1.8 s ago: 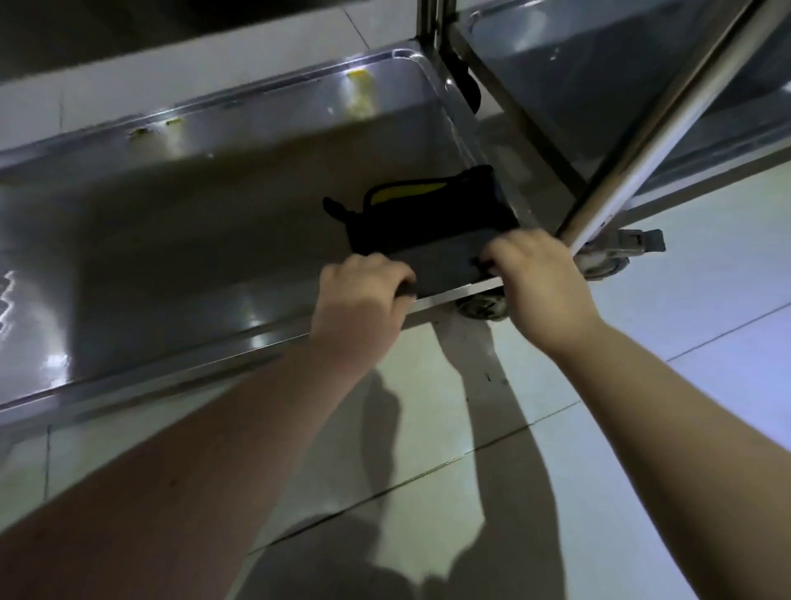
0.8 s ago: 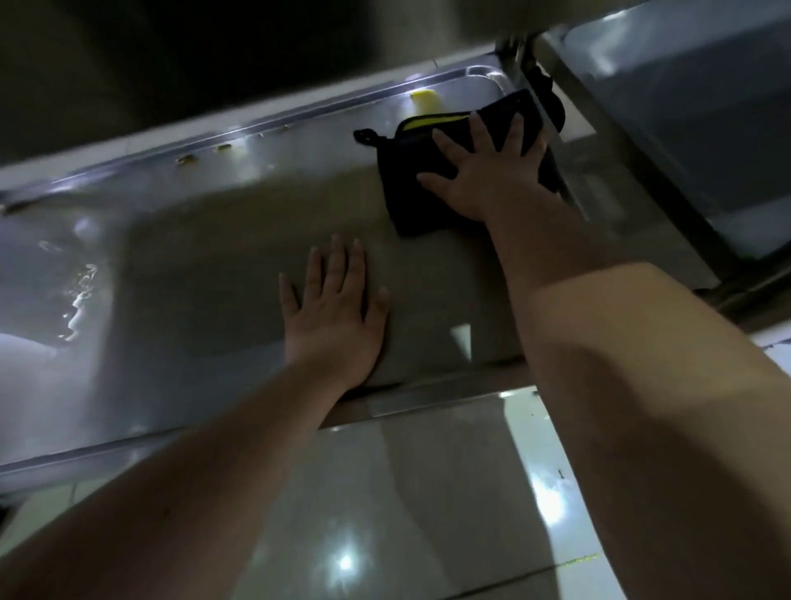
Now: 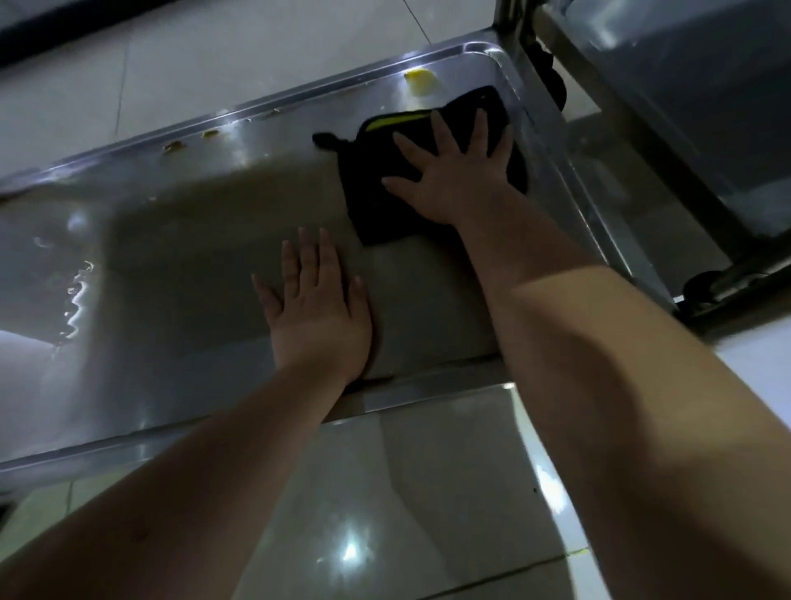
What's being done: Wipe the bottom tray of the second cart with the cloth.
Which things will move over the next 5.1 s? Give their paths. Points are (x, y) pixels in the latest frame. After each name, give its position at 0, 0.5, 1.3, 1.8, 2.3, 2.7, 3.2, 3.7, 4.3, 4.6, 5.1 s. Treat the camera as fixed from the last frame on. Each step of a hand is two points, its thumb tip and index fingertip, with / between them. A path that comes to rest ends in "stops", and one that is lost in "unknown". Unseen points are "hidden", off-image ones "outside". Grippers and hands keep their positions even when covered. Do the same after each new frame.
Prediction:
dark grey and yellow cloth: (430, 167) (501, 321) (409, 269) (335, 265) (327, 262) (323, 330) (281, 306) (242, 223) (197, 376) (193, 380) (155, 260)
left hand: (351, 274)/(317, 231) (320, 278)/(313, 230) (284, 287)/(277, 242) (232, 297)/(217, 253) (222, 305)/(213, 260) (210, 314)/(189, 270) (151, 317)/(138, 272) (143, 319)/(132, 274) (133, 323)/(130, 277) (44, 334)/(47, 293) (46, 332)/(42, 291)
right hand: (386, 183)/(400, 135) (446, 352)/(456, 286) (359, 287)/(372, 229) (282, 286)/(287, 231) (275, 284)/(288, 228) (281, 355)/(284, 294) (245, 330)/(255, 274) (207, 239)/(221, 198) (170, 408)/(178, 344) (165, 406)/(175, 342) (118, 280)/(132, 239)

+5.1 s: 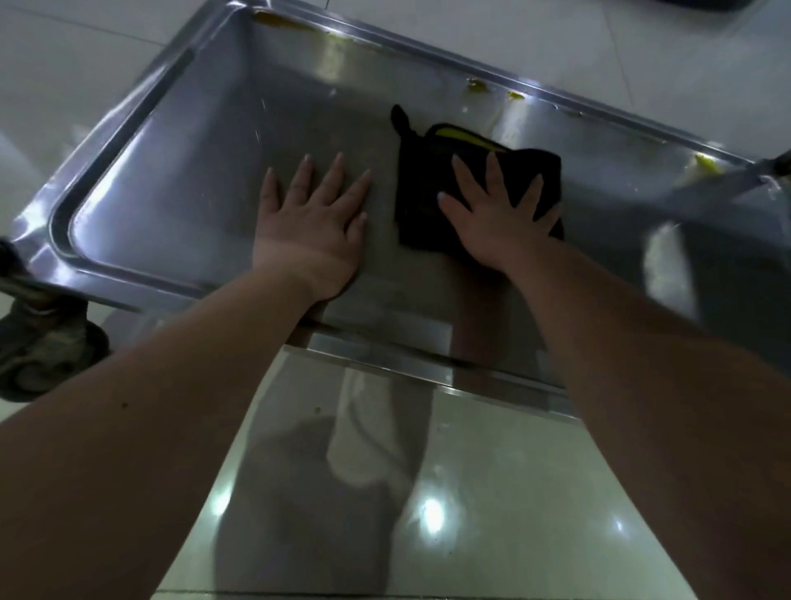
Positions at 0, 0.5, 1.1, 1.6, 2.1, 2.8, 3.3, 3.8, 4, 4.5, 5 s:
dark grey and yellow cloth: (480, 195) (472, 201) (475, 184) (465, 287) (470, 299) (356, 225) (314, 271) (339, 140) (337, 137) (234, 238) (237, 140)
left hand: (362, 207)/(367, 162) (364, 206)/(368, 162) (360, 207)/(365, 162) (361, 208)/(367, 162) (512, 287)/(521, 237) (433, 247)/(421, 188) (398, 295)/(387, 229) (409, 156)/(396, 109) (407, 156)/(394, 109) (318, 260)/(308, 196) (310, 158)/(300, 102)
right hand: (440, 195)/(456, 160) (436, 203)/(452, 165) (440, 179)/(458, 150) (424, 298)/(447, 245) (546, 322)/(566, 274) (513, 332)/(537, 286) (449, 266)/(460, 221) (443, 262)/(453, 217) (442, 262)/(452, 217) (403, 236)/(416, 199) (346, 248)/(357, 197)

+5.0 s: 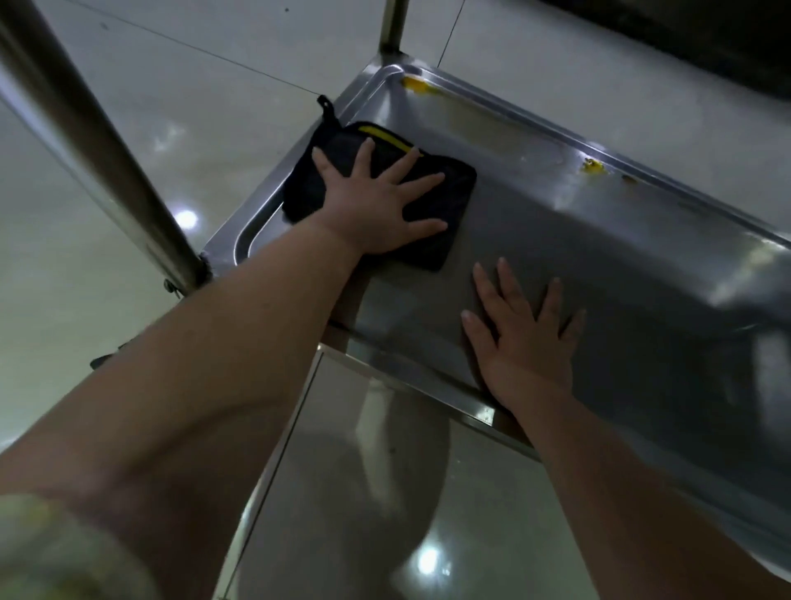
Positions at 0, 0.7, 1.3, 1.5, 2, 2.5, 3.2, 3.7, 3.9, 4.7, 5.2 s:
dark grey and yellow cloth: (381, 195) (349, 249) (371, 248) (364, 270) (461, 306) (650, 410) (683, 297) (689, 357) (705, 319) (777, 461) outside
left hand: (445, 222)/(440, 170) (414, 276)/(417, 219) (437, 282)/(435, 224) (431, 307)/(428, 243) (525, 342)/(521, 278) (731, 474)/(721, 400) (752, 348)/(736, 292) (760, 411)/(754, 351) (780, 371)/(762, 314) (736, 540)/(729, 477) outside
right hand: (469, 311)/(481, 263) (469, 309)/(483, 261) (467, 301)/(485, 257) (478, 307)/(493, 266) (663, 404)/(688, 363) (768, 422)/(773, 389) (769, 424)/(778, 387) (772, 428)/(782, 391) (778, 427)/(785, 394) (772, 565)/(759, 524) outside

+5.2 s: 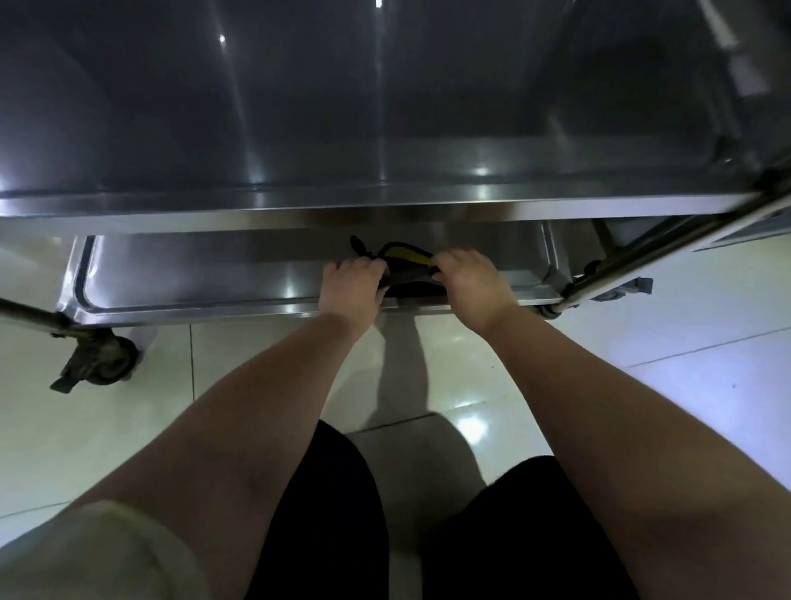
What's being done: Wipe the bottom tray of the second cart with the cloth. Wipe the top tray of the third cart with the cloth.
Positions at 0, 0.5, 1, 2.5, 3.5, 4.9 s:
dark grey and yellow cloth: (408, 272) (371, 209) hidden hidden hidden hidden
left hand: (380, 283)/(379, 270) (174, 249)/(189, 181) unknown
right hand: (442, 271)/(435, 265) (542, 162)/(486, 166) unknown

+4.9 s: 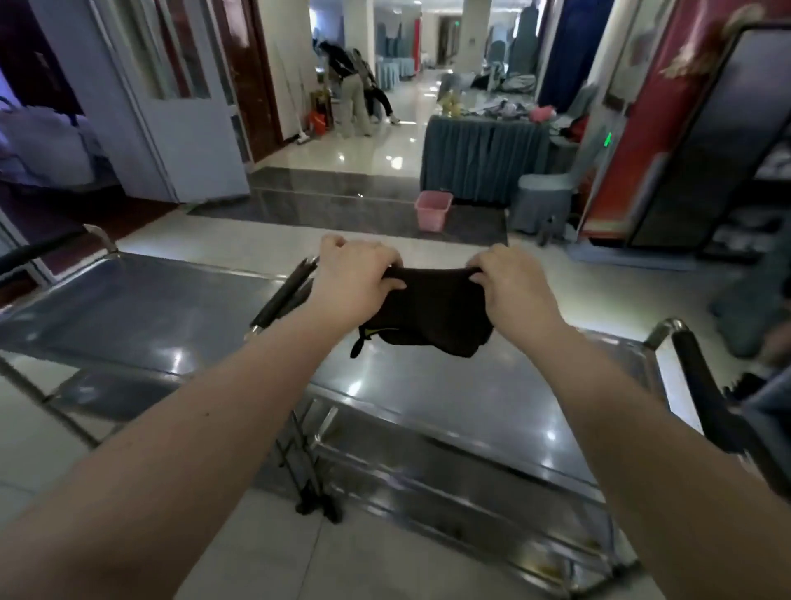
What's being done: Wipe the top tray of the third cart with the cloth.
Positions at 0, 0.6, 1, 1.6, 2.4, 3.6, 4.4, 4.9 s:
dark grey and yellow cloth: (429, 309) (450, 475) (496, 508) (528, 490) (532, 479) (542, 450) (578, 482) (541, 471)
left hand: (403, 272)/(399, 264) (425, 457)/(426, 448) (479, 485)/(477, 481) (505, 497)/(511, 490) (493, 442)/(495, 424) (506, 439)/(503, 418) stops
right hand: (479, 271)/(470, 271) (486, 478)/(479, 471) (529, 504)/(525, 500) (558, 511)/(552, 503) (510, 470)/(530, 451) (518, 444)/(535, 428) (554, 472)/(574, 458) (519, 465)/(539, 449)

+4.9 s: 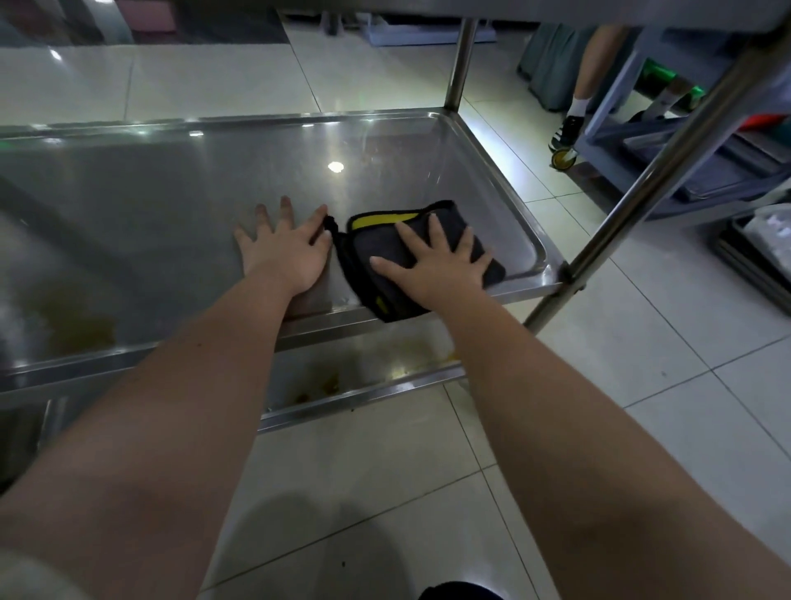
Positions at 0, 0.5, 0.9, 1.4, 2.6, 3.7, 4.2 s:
dark grey and yellow cloth: (418, 257) (477, 248) (355, 229) (398, 209) (258, 282) (18, 298) outside
left hand: (327, 230)/(322, 205) (212, 240)/(208, 209) (197, 254)/(192, 219) (197, 258)/(190, 222) (141, 242)/(142, 208) (91, 289)/(66, 246) (48, 333)/(22, 279)
right hand: (375, 261)/(404, 223) (430, 245)/(462, 216) (297, 225)/(339, 194) (344, 203)/(386, 182) (183, 283)/(244, 238) (160, 264)/(174, 232) (146, 281)/(163, 238)

